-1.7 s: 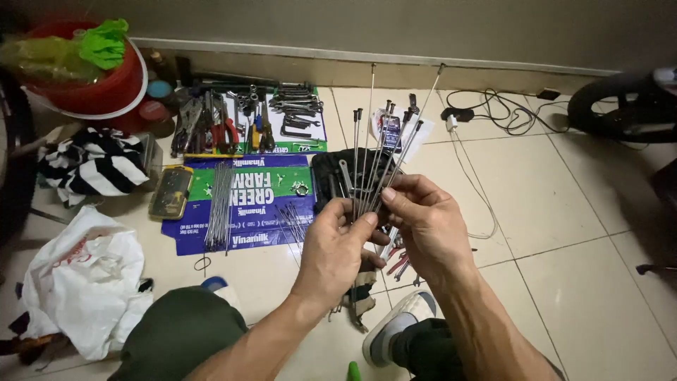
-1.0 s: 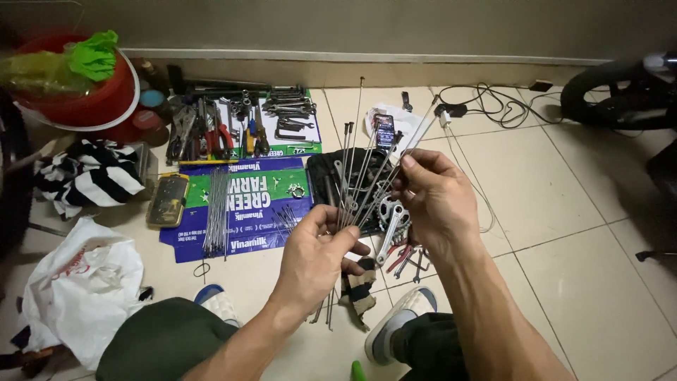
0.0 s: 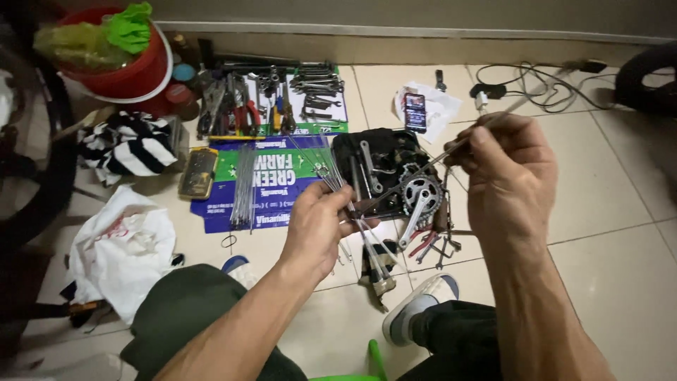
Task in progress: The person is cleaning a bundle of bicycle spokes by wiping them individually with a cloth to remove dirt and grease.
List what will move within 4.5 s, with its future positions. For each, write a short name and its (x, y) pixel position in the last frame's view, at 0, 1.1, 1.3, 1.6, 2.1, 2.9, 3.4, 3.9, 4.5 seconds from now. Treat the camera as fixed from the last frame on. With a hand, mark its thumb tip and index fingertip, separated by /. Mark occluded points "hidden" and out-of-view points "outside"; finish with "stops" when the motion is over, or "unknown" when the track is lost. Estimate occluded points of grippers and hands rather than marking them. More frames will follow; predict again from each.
bundle of metal bicycle spokes: (347, 201) (349, 186) (354, 196) (347, 198) (354, 194) (377, 202) (375, 219) (386, 204) (398, 192)
thin metal bicycle spoke: (471, 135) (478, 157) (470, 154) (458, 158) (456, 154) (460, 153) (455, 155) (460, 148) hidden
left hand: (346, 191)/(348, 187) (352, 186)/(360, 171) (355, 197)/(365, 180) (346, 204)/(366, 178) (347, 209)/(363, 166) (371, 225)/(378, 182) (377, 246)/(374, 212) (374, 221)/(373, 208) (376, 217)/(375, 203)
right hand: (480, 134)/(490, 123) (496, 154)/(500, 143) (493, 145)/(494, 137) (460, 163)/(463, 148) (465, 150)/(472, 147) (470, 144)/(471, 135) (463, 150)/(465, 140) (470, 146)/(470, 138) (411, 170)/(413, 148)

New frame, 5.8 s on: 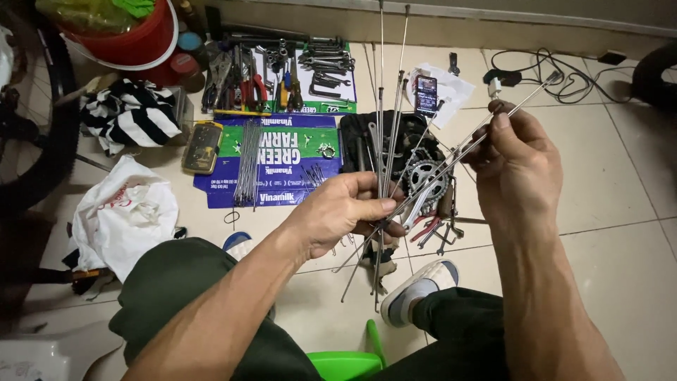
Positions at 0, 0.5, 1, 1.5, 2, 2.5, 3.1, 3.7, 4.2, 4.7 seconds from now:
bundle of metal bicycle spokes: (383, 185) (368, 175) (340, 147) (325, 129) (386, 196) (365, 183) (302, 138) (248, 149) (294, 158) (382, 158)
thin metal bicycle spoke: (478, 141) (527, 136) (518, 166) (511, 261) (479, 175) (510, 161) (377, 216) (331, 235) hidden hidden
left hand: (389, 205)/(400, 197) (381, 186)/(388, 178) (354, 154)/(358, 146) (341, 145)/(346, 134) (392, 224)/(406, 209) (378, 199)/(380, 178) (317, 158)/(326, 139) (255, 167)/(276, 173) (295, 177)/(313, 168) (394, 174)/(394, 176)
right hand: (502, 118)/(494, 106) (547, 118)/(555, 110) (554, 156)/(572, 157) (448, 238)/(465, 227) (502, 165)/(508, 144) (523, 160)/(535, 150) (420, 152)/(425, 130) (322, 228)/(330, 225) (333, 153)/(333, 169) (410, 155)/(407, 146)

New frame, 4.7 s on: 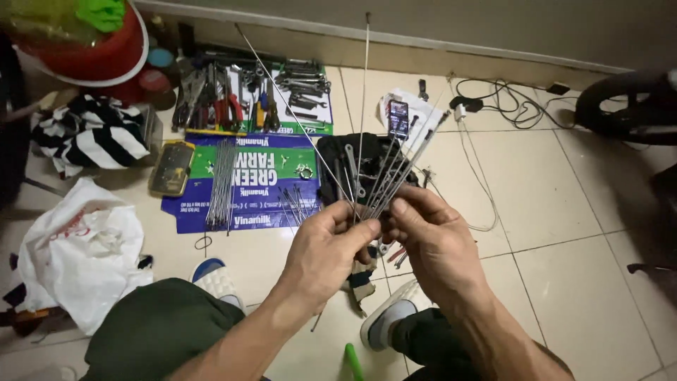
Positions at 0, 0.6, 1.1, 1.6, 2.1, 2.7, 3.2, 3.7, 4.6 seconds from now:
bundle of metal bicycle spokes: (368, 206) (384, 213) (383, 220) (372, 216) (386, 224) (399, 211) (406, 210) (398, 210) (381, 221)
left hand: (382, 226)/(382, 226) (391, 233)/(387, 226) (387, 238)/(385, 238) (376, 225)/(382, 219) (387, 239)/(396, 228) (380, 242)/(393, 210) (382, 248)/(392, 213) (389, 237)/(389, 210) (386, 233)/(390, 231)
right hand: (398, 204)/(393, 192) (410, 205)/(408, 202) (434, 195)/(430, 190) (458, 184)/(456, 179) (464, 179)/(461, 172) (397, 209)/(425, 185) (414, 197)/(428, 196) (420, 199)/(425, 190) (431, 187)/(436, 177)

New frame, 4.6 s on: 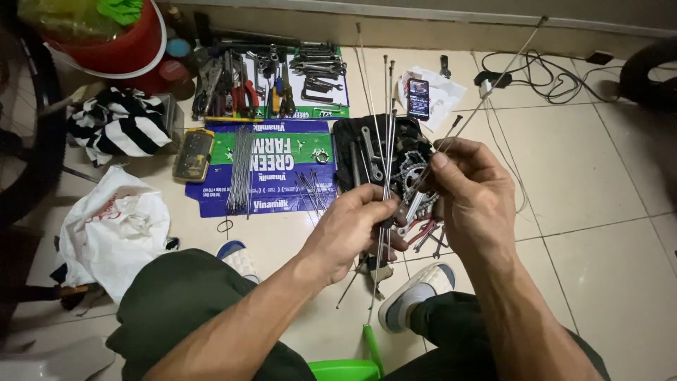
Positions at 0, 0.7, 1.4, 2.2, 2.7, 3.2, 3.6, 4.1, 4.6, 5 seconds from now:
bundle of metal bicycle spokes: (386, 190) (397, 209) (407, 200) (397, 196) (398, 194) (382, 201) (363, 190) (314, 135) (234, 142) (236, 150)
thin metal bicycle spoke: (460, 129) (454, 143) (453, 142) (474, 139) (472, 154) (492, 152) (498, 159) (374, 229) (327, 256) (310, 216)
left hand: (391, 202)/(396, 201) (396, 207)/(399, 221) (397, 210)/(407, 218) (399, 211)/(402, 209) (399, 212)/(404, 206) (385, 202)/(394, 208) (367, 195)/(377, 195) (320, 154)/(332, 142) (237, 161)/(257, 145) (238, 172)/(255, 167)
right hand: (438, 152)/(443, 142) (457, 141)/(454, 129) (436, 151)/(441, 143) (470, 143)/(466, 144) (435, 151)/(442, 150) (482, 130)/(492, 125) (528, 148)/(555, 138) (451, 153)/(444, 144) (324, 245)/(320, 241) (312, 228)/(313, 220)

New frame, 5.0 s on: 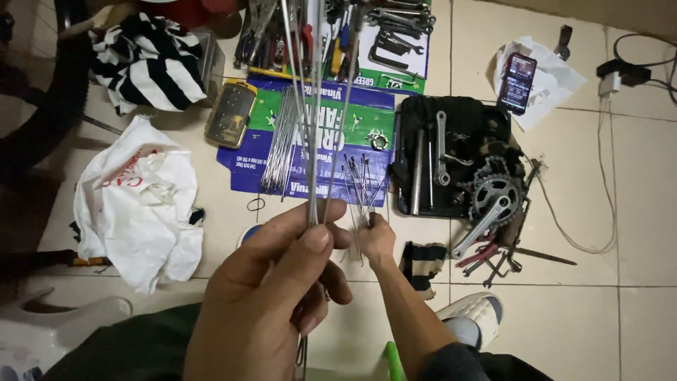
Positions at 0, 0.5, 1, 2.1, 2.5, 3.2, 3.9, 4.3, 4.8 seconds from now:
bundle of metal bicycle spokes: (315, 190) (489, 229) (667, 324) (552, 287) (474, 238) (463, 196) (354, 153) (415, 170) (645, 275)
thin metal bicycle spoke: hidden hidden hidden outside outside (424, 275) (373, 221) hidden hidden
left hand: (318, 240)/(338, 214) (484, 294)/(495, 251) (631, 376)/(620, 338) (550, 312)/(560, 306) (469, 253)/(480, 245) (461, 249)/(484, 232) (342, 209)/(371, 195) (397, 235)/(426, 219) (565, 324)/(592, 329)
right hand: (367, 229)/(369, 217) (535, 195)/(479, 189) (665, 356)/(666, 341) outside outside outside (367, 220)/(375, 213) (416, 193)/(410, 201) (676, 266)/(652, 244)

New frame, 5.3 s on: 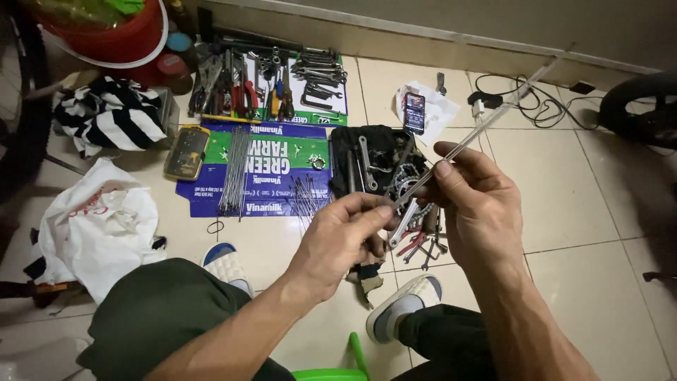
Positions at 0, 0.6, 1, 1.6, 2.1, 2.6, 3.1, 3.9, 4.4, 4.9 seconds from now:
bundle of metal bicycle spokes: (418, 185) (396, 189) (397, 187) (390, 195) (395, 207) (364, 174) (333, 172) (288, 126) (294, 117) (327, 128)
thin metal bicycle spoke: hidden (465, 139) (470, 137) (457, 145) (446, 163) (475, 162) (462, 221) (471, 174) (432, 181) (449, 174)
left hand: (388, 210)/(393, 205) (379, 206)/(384, 206) (379, 207)/(383, 210) (375, 209)/(381, 212) (384, 223)/(390, 220) (365, 214)/(373, 208) (339, 185)/(360, 180) (336, 171)/(335, 160) (338, 170)/(342, 161) (349, 175)/(362, 165)
right hand: (440, 163)/(442, 150) (434, 165)/(437, 157) (434, 164)/(438, 155) (440, 158)/(444, 150) (456, 151)/(463, 149) (489, 160)/(501, 147) (452, 229)/(470, 215) (487, 176)/(486, 170) (461, 182)/(453, 182) (473, 172)/(470, 169)

